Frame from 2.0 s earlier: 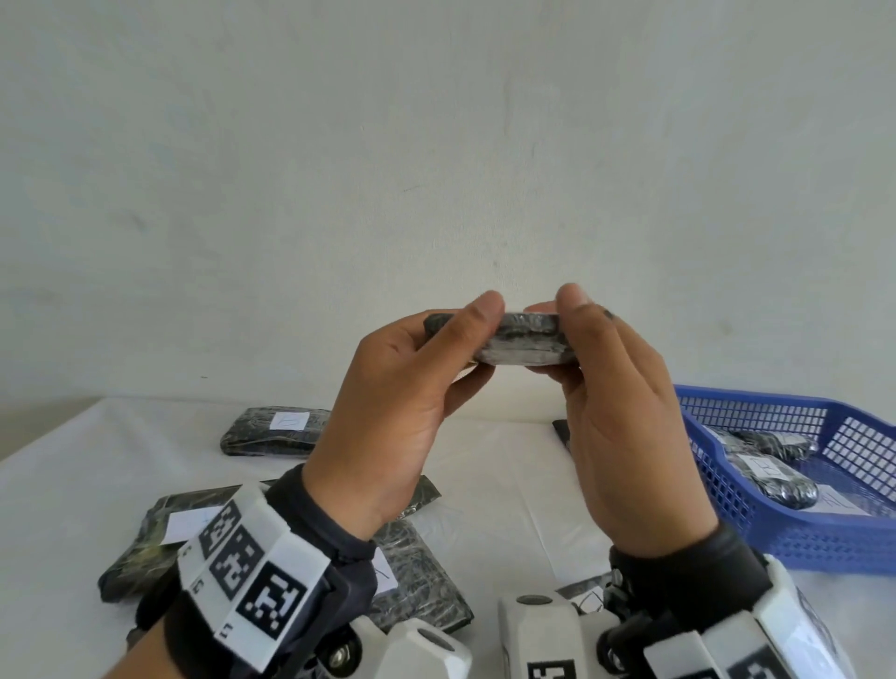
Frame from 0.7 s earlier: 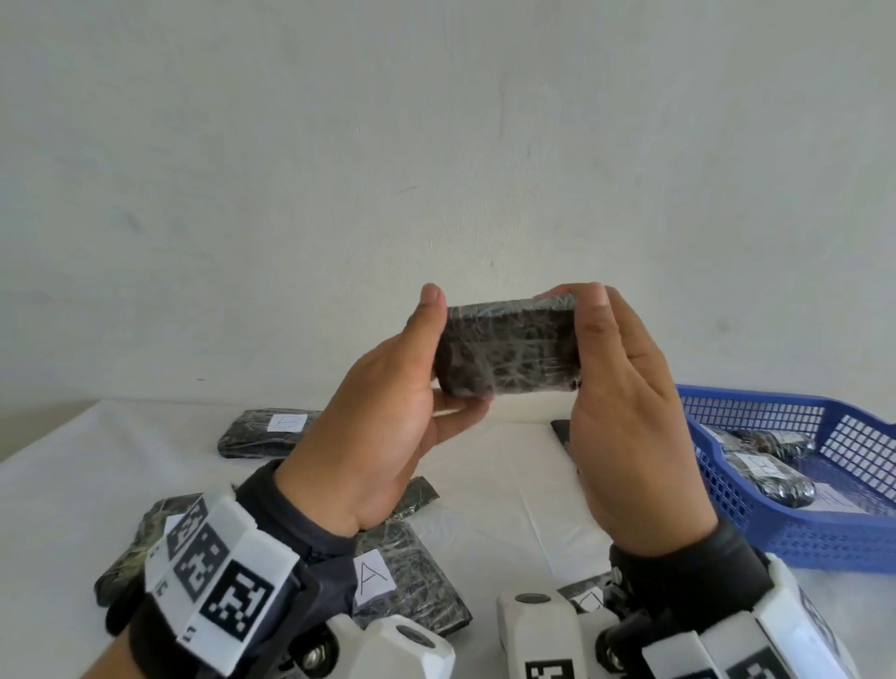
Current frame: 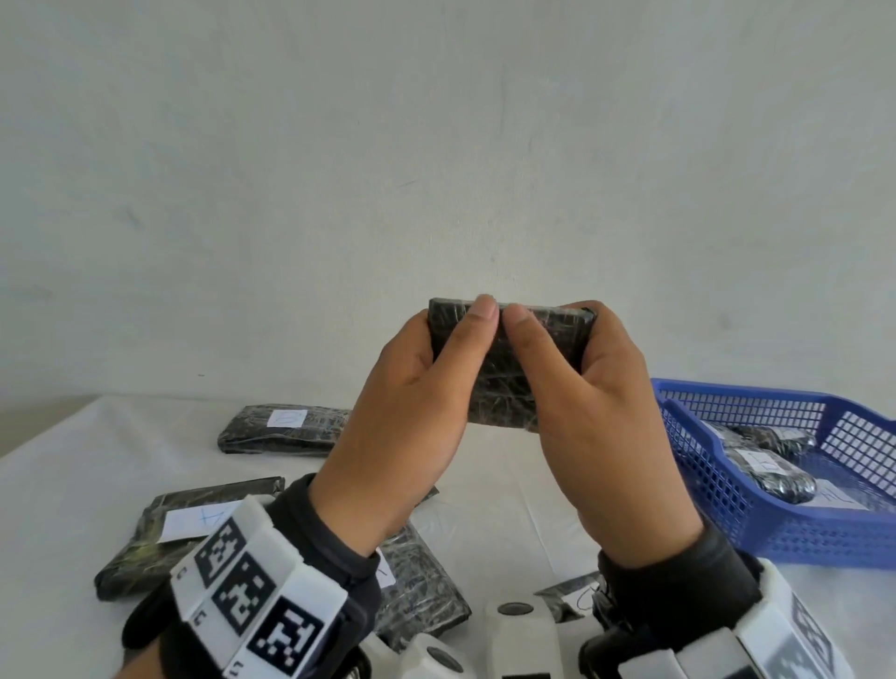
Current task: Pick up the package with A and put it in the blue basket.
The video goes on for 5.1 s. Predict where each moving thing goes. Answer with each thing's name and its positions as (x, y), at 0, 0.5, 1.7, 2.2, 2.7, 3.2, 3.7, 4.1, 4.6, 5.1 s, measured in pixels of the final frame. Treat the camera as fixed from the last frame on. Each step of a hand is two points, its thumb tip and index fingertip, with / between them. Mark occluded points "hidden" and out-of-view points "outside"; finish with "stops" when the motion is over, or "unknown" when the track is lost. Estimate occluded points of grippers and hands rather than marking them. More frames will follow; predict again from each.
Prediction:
small black wrapped package labeled A: (507, 363) (505, 359) (503, 326) (503, 324) (497, 320) (512, 333) (517, 332) (511, 336) (508, 321) (510, 337)
left hand: (493, 297)/(515, 326) (438, 291)/(501, 328) (470, 322)/(483, 267) (471, 323)/(505, 277) (467, 320)/(489, 270) (468, 332)/(501, 330) (492, 299)/(502, 318) (490, 308)/(487, 298) (454, 282)/(487, 316) (494, 305)/(513, 332)
right hand: (516, 306)/(515, 335) (551, 307)/(525, 351) (542, 312)/(577, 256) (538, 315)/(575, 258) (522, 325)/(571, 264) (514, 352)/(541, 261) (550, 316)/(512, 317) (531, 337)/(501, 320) (588, 299)/(527, 316) (534, 331)/(502, 332)

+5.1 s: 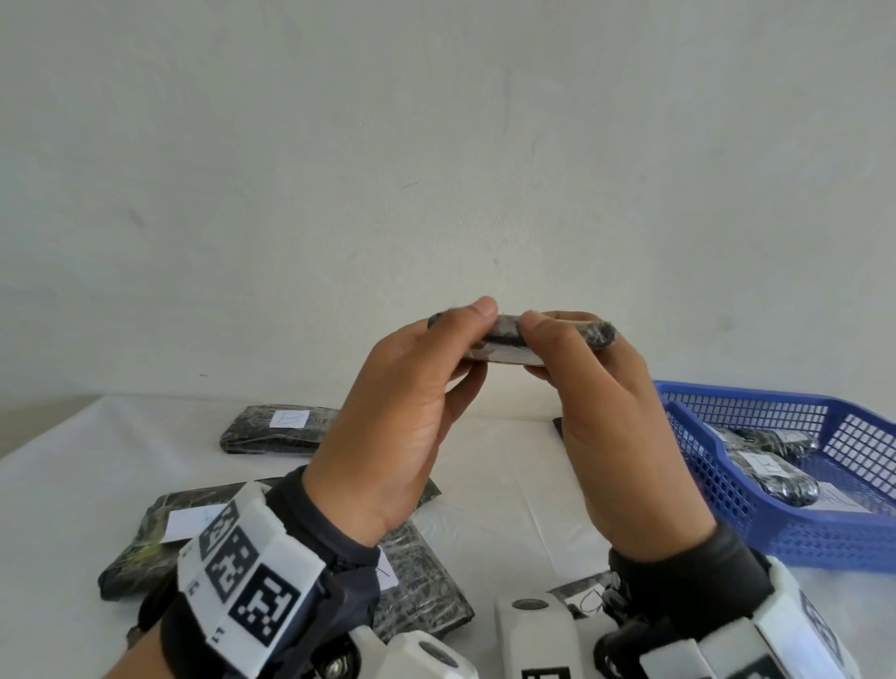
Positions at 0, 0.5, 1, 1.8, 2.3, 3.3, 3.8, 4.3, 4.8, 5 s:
small black wrapped package labeled A: (515, 339) (506, 316) (521, 326) (519, 334) (519, 351) (517, 322) (519, 328) (510, 329) (529, 338) (515, 337)
left hand: (499, 307)/(518, 334) (442, 277)/(488, 317) (488, 289)/(496, 345) (480, 297)/(526, 344) (517, 307)/(546, 343) (484, 297)/(517, 302) (495, 316)/(503, 312) (455, 299)/(502, 317) (480, 350)/(462, 301) (462, 334)/(454, 311)
right hand: (539, 334)/(506, 334) (537, 324)/(514, 311) (507, 335)/(514, 300) (587, 304)/(510, 333) (541, 311)/(499, 347) (556, 309)/(524, 319) (537, 318)/(515, 324) (579, 328)/(520, 315) (537, 345)/(582, 271) (523, 351)/(563, 308)

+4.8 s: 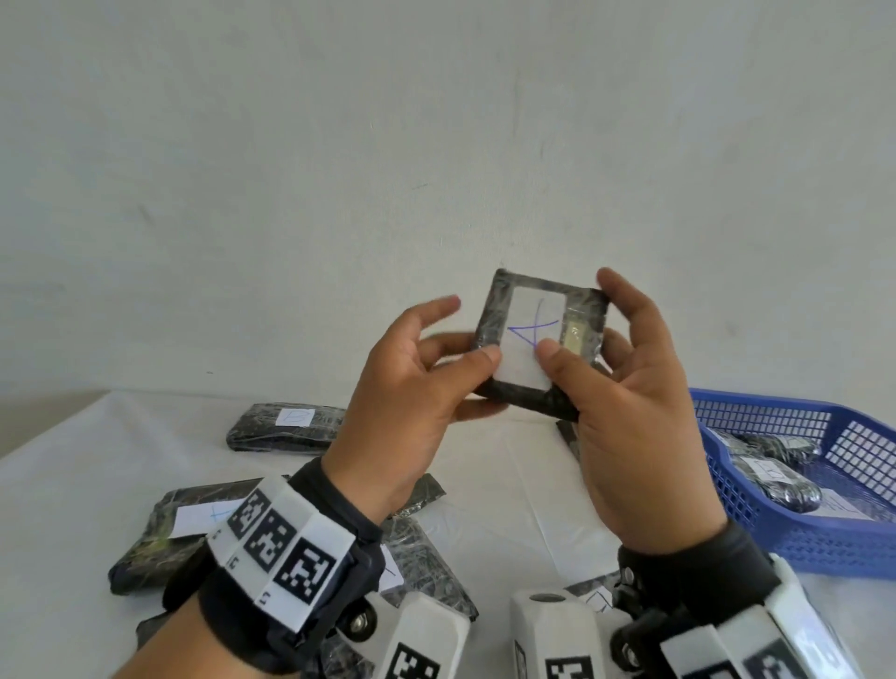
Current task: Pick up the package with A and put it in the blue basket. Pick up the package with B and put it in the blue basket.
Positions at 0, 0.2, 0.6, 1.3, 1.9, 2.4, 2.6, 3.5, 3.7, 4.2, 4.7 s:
small black wrapped package labeled A: (539, 342) (525, 340) (533, 371) (533, 425) (536, 436) stops
thick black wrapped package labeled B: (596, 598) (596, 598) (596, 598) (596, 598) (596, 598) outside (635, 478) (535, 343) (541, 355) (531, 353) (548, 339)
left hand: (489, 353)/(472, 304) (472, 337)/(465, 314) (520, 359)/(513, 344) (529, 413)/(498, 416) (513, 410)/(482, 426) (566, 526)/(517, 531) (560, 403)/(529, 437) (488, 289)/(488, 334) (513, 298)/(494, 334) (507, 300)/(492, 309) (471, 268)/(486, 315)
right hand: (546, 349)/(592, 276) (532, 354)/(573, 313) (554, 375)/(576, 390) (584, 438)/(580, 442) (537, 485)/(545, 477) outside/(567, 552) (540, 433)/(584, 370) (582, 309)/(558, 321) (566, 313)/(560, 313) (535, 317)/(564, 294) (601, 293)/(562, 326)

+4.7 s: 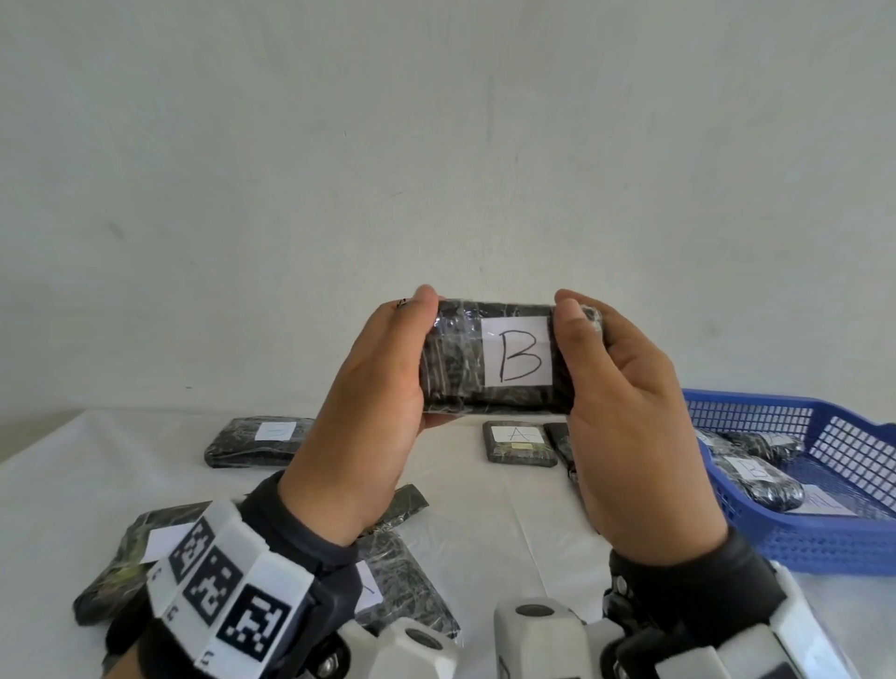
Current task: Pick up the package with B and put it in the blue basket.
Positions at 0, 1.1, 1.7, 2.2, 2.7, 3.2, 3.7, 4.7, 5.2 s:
thick black wrapped package labeled B: (504, 356) (512, 346) (504, 337) (503, 326) (503, 330) (498, 347) (504, 352) (514, 353) (513, 350)
left hand: (433, 281)/(456, 326) (496, 315)/(475, 279) (470, 324)/(446, 254) (450, 311)/(470, 279) (437, 303)/(468, 293) (457, 312)/(471, 290) (449, 307)/(479, 341) (493, 309)/(495, 351) (473, 305)/(492, 331)
right hand: (568, 302)/(532, 335) (544, 315)/(562, 291) (508, 326)/(566, 272) (560, 320)/(571, 258) (594, 307)/(568, 279) (573, 307)/(555, 304) (513, 358)/(537, 289) (537, 315)/(530, 315) (517, 329)/(545, 310)

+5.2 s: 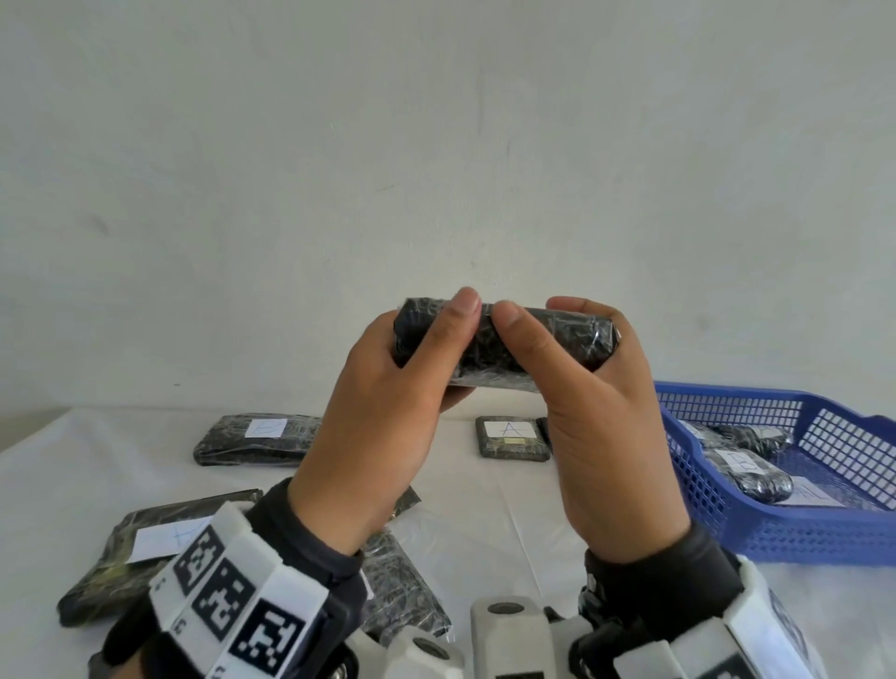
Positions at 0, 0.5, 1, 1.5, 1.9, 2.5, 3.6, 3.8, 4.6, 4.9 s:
thick black wrapped package labeled B: (504, 344) (494, 335) (495, 331) (497, 332) (495, 332) (494, 364) (503, 361) (497, 347) (493, 347) (504, 352)
left hand: (460, 298)/(481, 325) (428, 277)/(473, 319) (418, 268)/(475, 327) (461, 292)/(477, 317) (459, 298)/(474, 310) (426, 274)/(460, 338) (482, 318)/(498, 344) (487, 318)/(462, 304) (448, 301)/(468, 291) (485, 342)/(469, 297)
right hand: (505, 322)/(534, 303) (569, 310)/(529, 294) (568, 308)/(532, 300) (528, 300)/(509, 311) (502, 308)/(504, 312) (581, 274)/(541, 376) (514, 309)/(544, 314) (513, 316)/(525, 317) (572, 297)/(528, 354) (538, 309)/(540, 342)

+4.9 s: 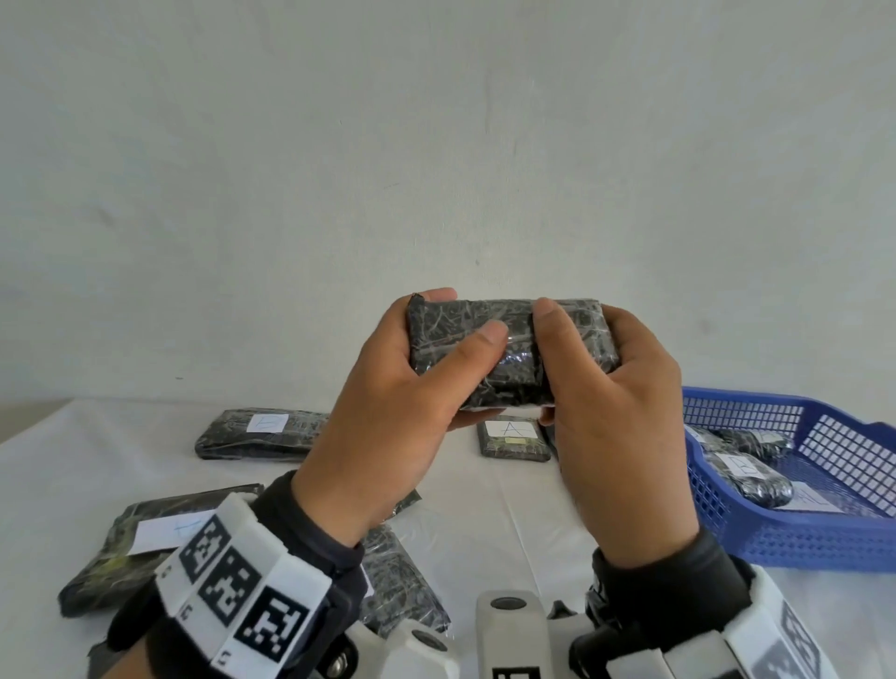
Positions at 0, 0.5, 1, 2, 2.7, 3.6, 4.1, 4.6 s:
thick black wrapped package labeled B: (511, 351) (502, 362) (491, 334) (500, 330) (501, 332) (487, 369) stops
left hand: (493, 341)/(476, 296) (461, 317)/(481, 342) (429, 285)/(481, 319) (457, 290)/(481, 317) (429, 283)/(487, 309) (477, 341)/(528, 364) (464, 328)/(512, 352) (461, 321)/(502, 340)
right hand: (545, 309)/(546, 342) (522, 351)/(524, 304) (570, 295)/(515, 328) (506, 319)/(508, 321) (555, 287)/(521, 328) (514, 357)/(459, 368) (504, 365)/(460, 371) (488, 360)/(455, 363)

